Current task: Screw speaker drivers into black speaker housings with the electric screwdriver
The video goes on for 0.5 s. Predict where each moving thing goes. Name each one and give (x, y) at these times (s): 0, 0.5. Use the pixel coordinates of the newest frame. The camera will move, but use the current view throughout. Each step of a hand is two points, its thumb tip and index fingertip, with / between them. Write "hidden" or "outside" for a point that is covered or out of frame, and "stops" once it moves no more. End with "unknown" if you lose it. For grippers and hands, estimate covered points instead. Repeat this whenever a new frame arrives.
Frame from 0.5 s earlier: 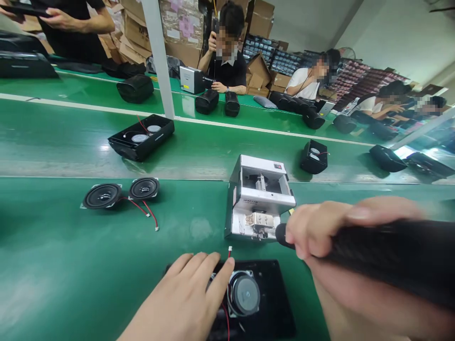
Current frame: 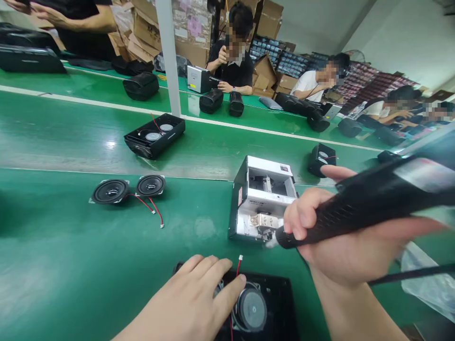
left hand: (224, 306)/(246, 282) (238, 319)/(248, 297)

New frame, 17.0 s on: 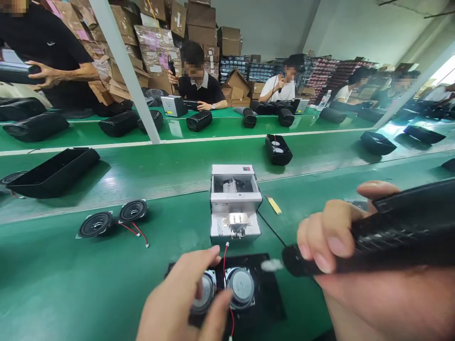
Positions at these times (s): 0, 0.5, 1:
black electric screwdriver: (380, 237) (320, 235) (264, 233)

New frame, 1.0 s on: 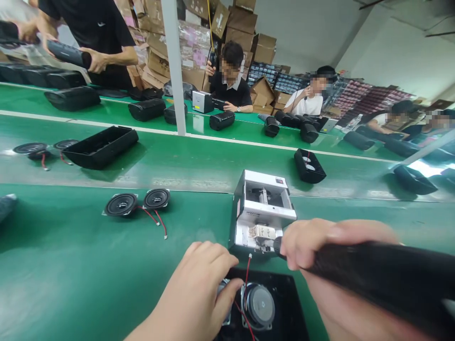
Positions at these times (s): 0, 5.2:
black electric screwdriver: (373, 273) outside
left hand: (232, 278)/(239, 272) (253, 317)/(268, 295)

